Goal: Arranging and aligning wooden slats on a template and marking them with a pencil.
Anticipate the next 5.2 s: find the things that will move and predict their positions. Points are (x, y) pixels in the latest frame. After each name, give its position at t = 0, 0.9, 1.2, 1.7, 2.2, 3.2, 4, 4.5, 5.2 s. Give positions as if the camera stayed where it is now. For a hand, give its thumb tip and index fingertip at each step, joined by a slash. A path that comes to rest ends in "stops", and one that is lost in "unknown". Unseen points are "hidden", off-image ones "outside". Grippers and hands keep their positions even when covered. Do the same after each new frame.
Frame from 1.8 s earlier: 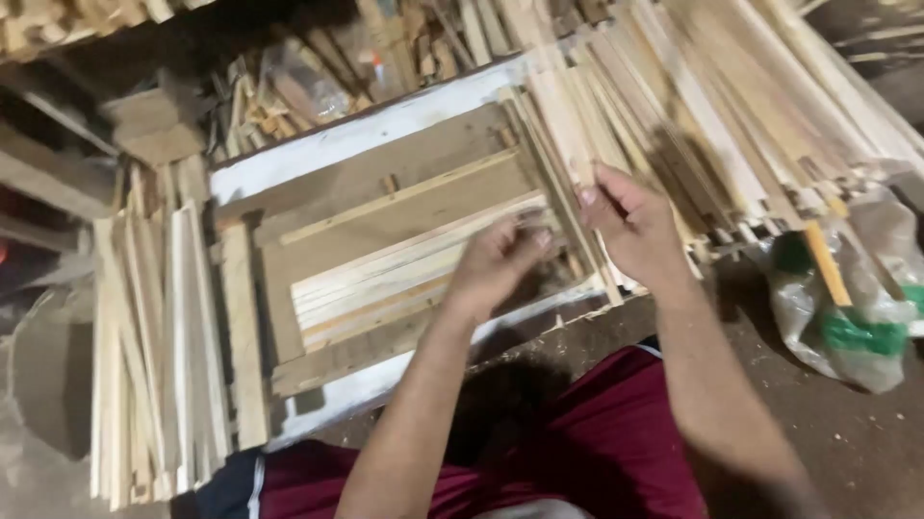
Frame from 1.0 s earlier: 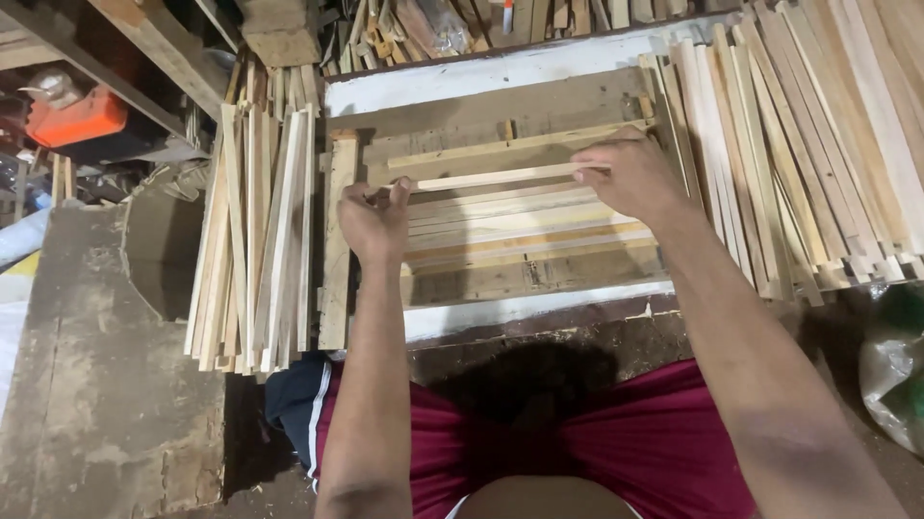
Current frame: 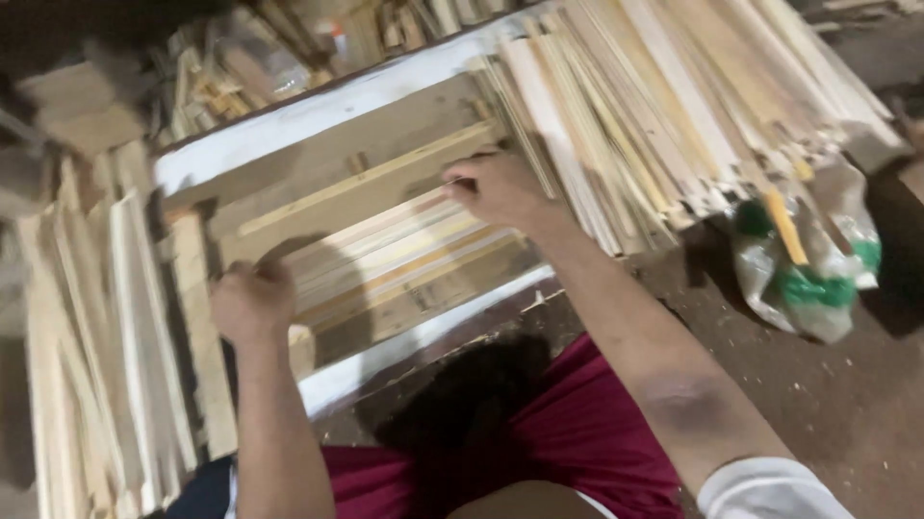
pale pinkish wooden slat: (387, 222) (369, 231) stops
cream wooden slat: hidden (644, 80) (651, 64) (618, 132) (644, 143) (373, 226) (360, 226) (356, 227) (344, 232)
left hand: (268, 273)/(258, 285) (620, 200)/(606, 177) (644, 186)/(620, 168) (512, 62)/(508, 48) (507, 105)/(495, 83) (272, 275)/(238, 250) (254, 276)/(245, 277) (258, 274)/(242, 278) (340, 242)/(337, 237)
right hand: (451, 191)/(447, 182) (697, 175)/(705, 173) (701, 183)/(688, 197) (704, 240)/(695, 244) (758, 194)/(753, 185) (531, 164)/(528, 139) (470, 169)/(480, 168) (455, 180)/(457, 171) (393, 233)/(390, 201)

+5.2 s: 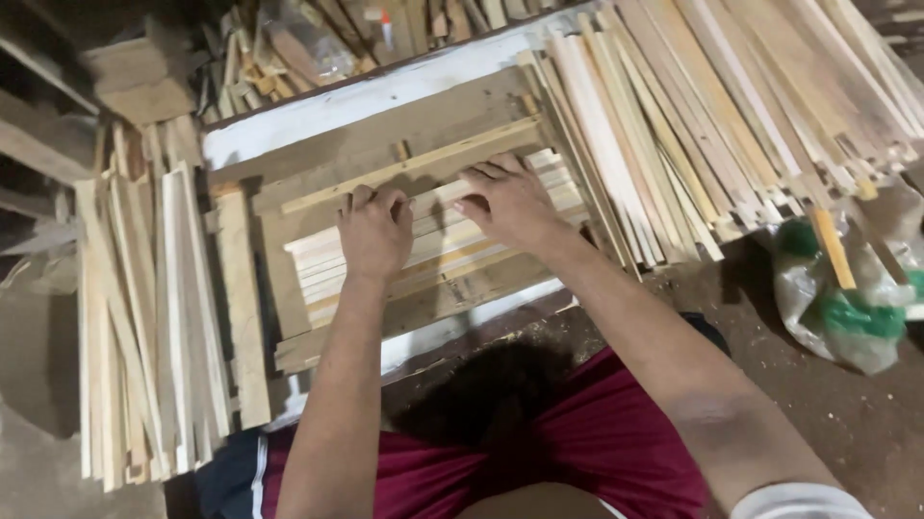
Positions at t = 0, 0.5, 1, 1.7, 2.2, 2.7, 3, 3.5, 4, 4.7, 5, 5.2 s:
yellowish wooden slat: hidden hidden hidden (645, 145) (654, 144) (557, 165) (573, 167) (655, 159) (658, 128) (437, 174) (425, 174) (431, 183)
left hand: (405, 210)/(403, 205) (330, 221)/(314, 224) (427, 208)/(384, 189) (546, 212)/(503, 180) (553, 207)/(515, 181) (541, 155)/(544, 138) (441, 142)/(442, 139) (463, 167)/(456, 180) (557, 240)/(548, 218) (289, 203)/(276, 203) (317, 221)/(304, 216) (309, 227)/(307, 217)
right hand: (460, 209)/(462, 176) (479, 200)/(478, 172) (485, 218)/(495, 178) (658, 218)/(674, 213) (687, 203)/(695, 215) (709, 243)/(699, 229) (775, 198)/(774, 184) (756, 147)/(749, 153) (637, 153)/(629, 137) (473, 176)/(472, 159) (453, 172)/(448, 161) (454, 175)/(451, 170)

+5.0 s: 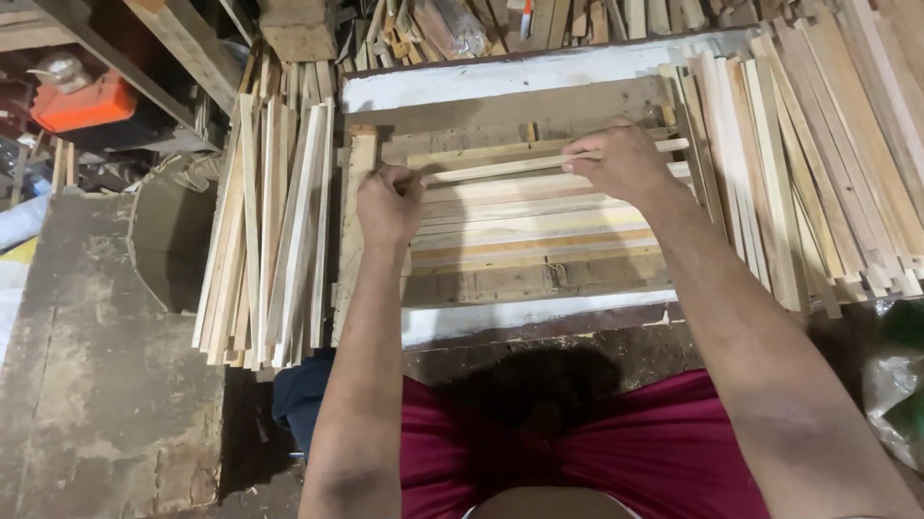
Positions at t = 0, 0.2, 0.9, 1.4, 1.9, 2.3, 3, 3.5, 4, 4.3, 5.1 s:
peach-toned wooden slat: hidden hidden hidden (790, 173) (752, 159) (763, 201) (749, 194) (761, 145) (548, 160) (538, 158) (536, 162)
left hand: (424, 185)/(413, 177) (413, 189)/(414, 179) (537, 191)/(531, 183) (742, 258)/(736, 247) (763, 201)/(754, 192) (672, 137)/(666, 109) (576, 147)/(563, 130) (681, 242)/(674, 233) (415, 161)/(395, 160) (420, 173)/(403, 173) (401, 181)/(409, 179)
right hand: (568, 166)/(565, 155) (569, 170)/(565, 164) (702, 183)/(709, 170) (775, 299)/(779, 300) (813, 312)/(795, 325) (883, 314)/(879, 295) (905, 251)/(921, 222) (729, 190)/(718, 173) (589, 168)/(588, 151) (571, 158)/(564, 149) (577, 171)/(574, 160)

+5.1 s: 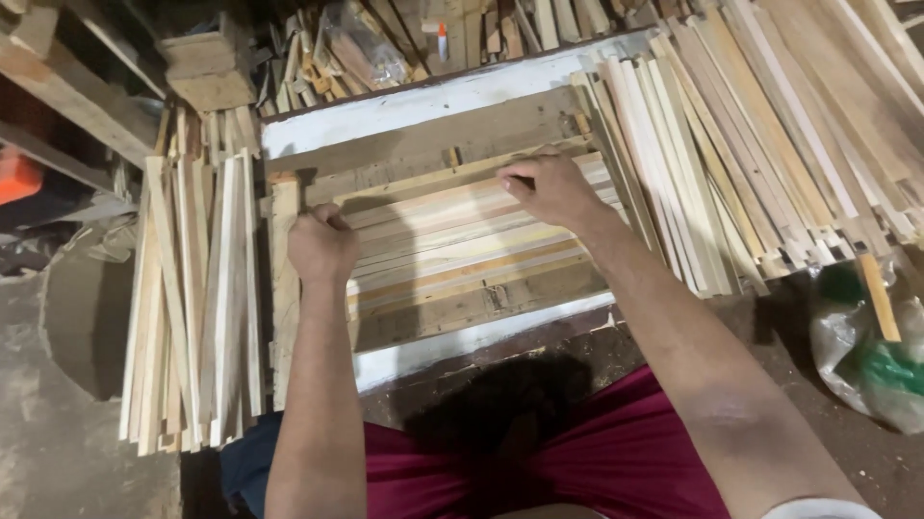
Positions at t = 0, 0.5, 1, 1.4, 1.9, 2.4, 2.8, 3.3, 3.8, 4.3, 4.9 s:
pale yellow wooden slat: hidden hidden (744, 162) (749, 170) (770, 201) (708, 197) (713, 184) (664, 182) (528, 177) (463, 176) (465, 177)
left hand: (334, 222)/(344, 219) (458, 219)/(436, 201) (677, 237)/(676, 214) (687, 249)/(687, 231) (711, 247)/(707, 232) (663, 151)/(672, 131) (589, 107)/(544, 56) (483, 151)/(468, 134) (378, 196)/(366, 182) (350, 213)/(338, 212) (349, 218)/(346, 210)
right hand: (504, 189)/(501, 178) (666, 191)/(670, 183) (736, 281)/(749, 278) (740, 284)/(749, 283) (679, 359)/(685, 358) (717, 363)/(718, 354) (831, 301)/(812, 296) (805, 209)/(793, 198) (683, 159)/(685, 154) (580, 148)/(588, 150) (575, 158)/(590, 150)

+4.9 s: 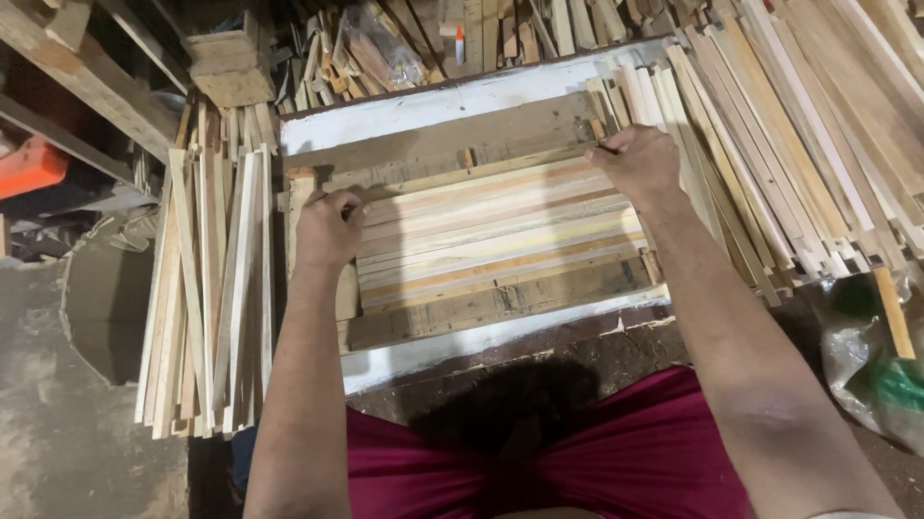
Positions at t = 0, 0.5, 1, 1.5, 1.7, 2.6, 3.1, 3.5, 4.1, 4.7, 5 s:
whitish wooden slat: hidden hidden (727, 158) (724, 164) (701, 139) (629, 176) (495, 166) (470, 171) (475, 168) stops
left hand: (360, 212)/(357, 204) (400, 211)/(377, 203) (633, 211)/(606, 176) (703, 223)/(695, 212) (735, 217)/(716, 211) (500, 117)/(479, 89) (385, 171)/(366, 162) (346, 204)/(339, 201) (350, 197)/(342, 190) (354, 204)/(351, 202) (356, 214)/(362, 202)
right hand: (588, 159)/(603, 152) (598, 175)/(605, 156) (724, 253)/(730, 255) (762, 240)/(755, 258) (752, 255)/(742, 269) (750, 244)/(752, 219) (576, 173)/(573, 156) (516, 168)/(512, 160) (518, 164)/(516, 150) (533, 177)/(529, 157) (506, 186)/(540, 159)

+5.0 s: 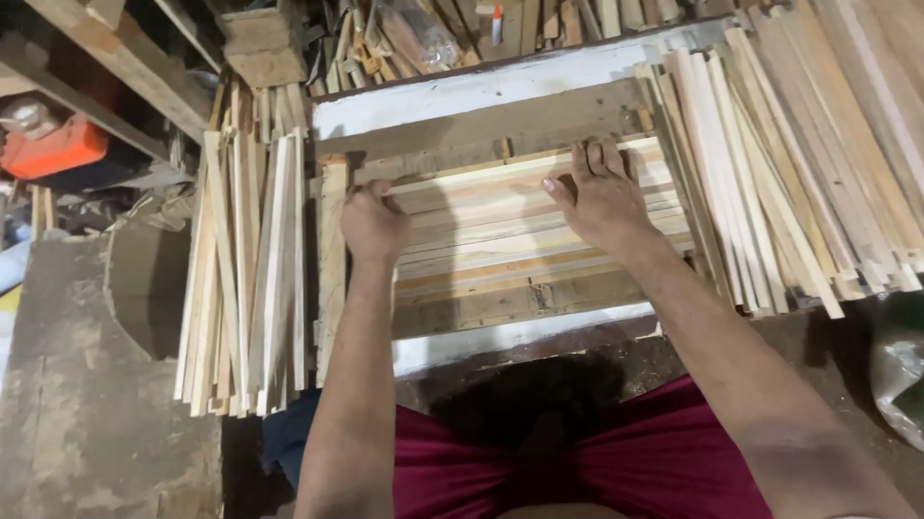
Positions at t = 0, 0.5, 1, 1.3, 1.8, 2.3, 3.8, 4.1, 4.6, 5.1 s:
wooden straightedge with end block: (331, 268) (325, 252) (329, 248) (333, 245) (378, 252) (471, 226) (516, 216) stops
dark pencil: hidden hidden (344, 237) (367, 237) (406, 237) (586, 260) (574, 329) stops
left hand: (385, 204)/(391, 192) (334, 240)/(334, 230) (349, 274)/(330, 262) (351, 275)/(315, 260) (387, 280)/(386, 263) (462, 221)/(460, 211) (517, 211)/(496, 163) stops
right hand: (543, 180)/(579, 150) (518, 198)/(542, 159) (505, 212)/(512, 180) (448, 241)/(443, 220) (388, 250)/(396, 265) (574, 238)/(566, 228) (550, 326)/(545, 330) stops

